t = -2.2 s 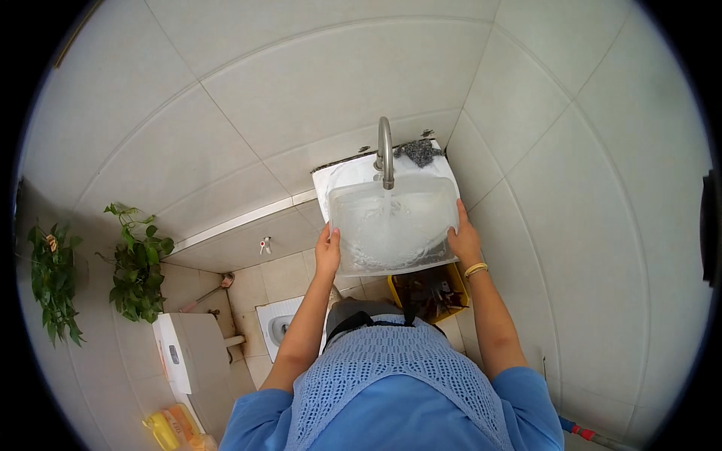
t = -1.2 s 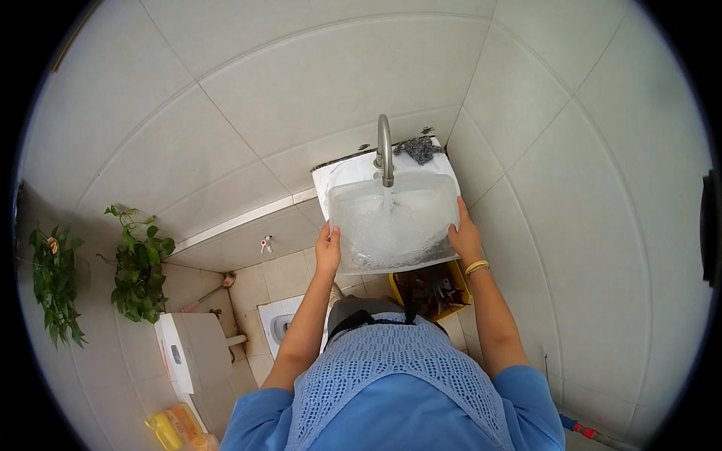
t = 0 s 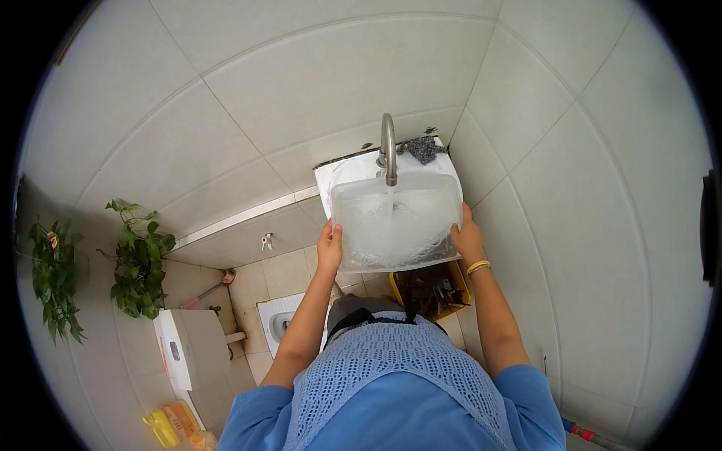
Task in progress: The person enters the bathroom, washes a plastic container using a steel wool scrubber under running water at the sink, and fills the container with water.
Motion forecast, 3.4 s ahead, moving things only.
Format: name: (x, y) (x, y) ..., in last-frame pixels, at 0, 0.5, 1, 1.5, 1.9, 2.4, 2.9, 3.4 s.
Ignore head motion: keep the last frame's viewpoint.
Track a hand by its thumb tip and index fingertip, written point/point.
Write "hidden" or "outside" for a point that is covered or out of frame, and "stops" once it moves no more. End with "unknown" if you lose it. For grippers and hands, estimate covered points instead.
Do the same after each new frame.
left hand: (339, 225)/(336, 217) (339, 226)/(336, 217) (344, 232)/(336, 217) (342, 236)/(335, 217) (340, 241)/(334, 217) (338, 241)/(331, 217) (337, 224)/(334, 221) (339, 226)/(335, 220)

